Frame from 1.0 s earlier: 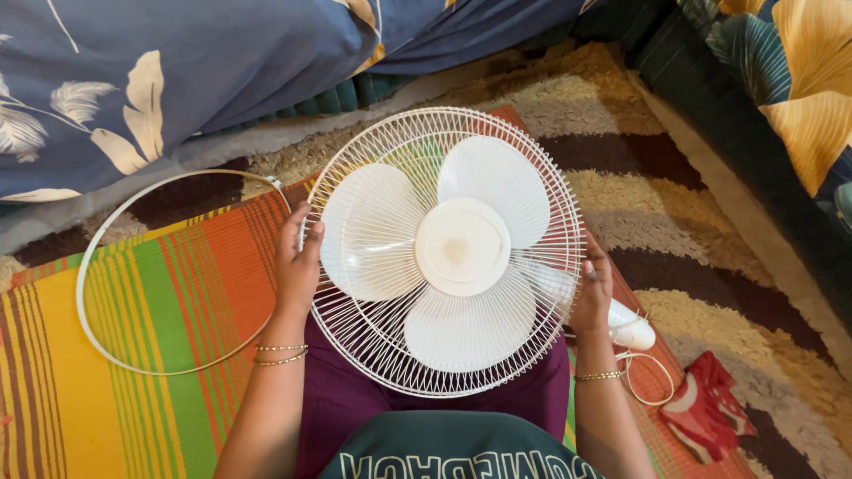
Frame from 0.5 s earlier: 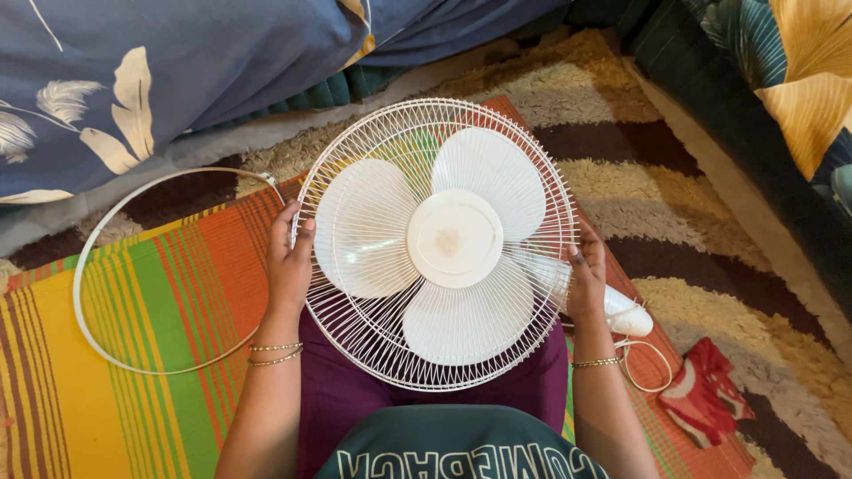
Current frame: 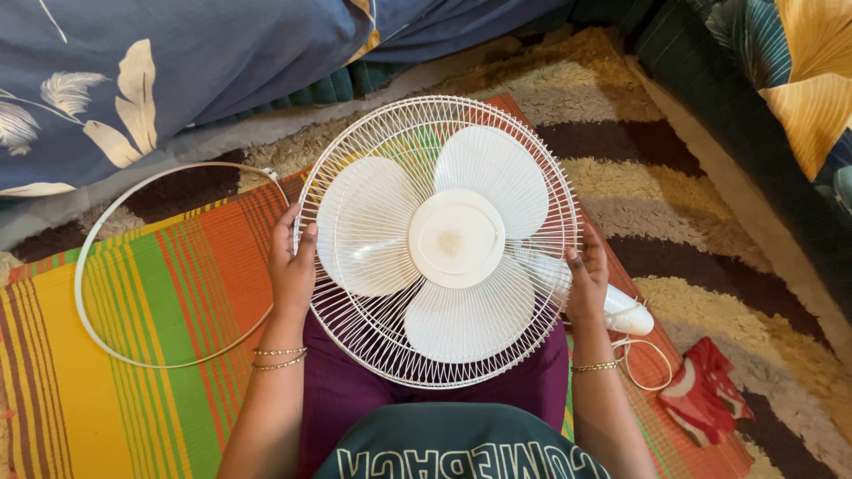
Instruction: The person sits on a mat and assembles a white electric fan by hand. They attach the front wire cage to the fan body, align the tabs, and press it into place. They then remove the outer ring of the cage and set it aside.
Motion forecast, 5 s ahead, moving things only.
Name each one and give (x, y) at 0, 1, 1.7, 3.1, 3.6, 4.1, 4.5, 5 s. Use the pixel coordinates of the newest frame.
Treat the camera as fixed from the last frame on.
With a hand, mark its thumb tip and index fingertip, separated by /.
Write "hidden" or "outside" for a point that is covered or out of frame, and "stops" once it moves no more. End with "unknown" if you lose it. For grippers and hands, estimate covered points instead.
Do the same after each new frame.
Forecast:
white electric fan with wire cage: (447, 241) (449, 243) (452, 247) (397, 244) (412, 240) (429, 235) (469, 224) (501, 209)
left hand: (314, 226)/(300, 205) (291, 232)/(281, 213) (315, 260)/(312, 238) (259, 221)/(276, 224) (278, 236)/(284, 230) (313, 261)/(278, 245) (377, 242)/(361, 209) (429, 176)/(424, 154)
right hand: (568, 251)/(584, 226) (575, 261)/(590, 234) (572, 250)/(579, 231) (551, 281)/(540, 262) (540, 283)/(560, 255) (528, 295)/(562, 249) (568, 265)/(587, 238) (563, 289)/(578, 258)

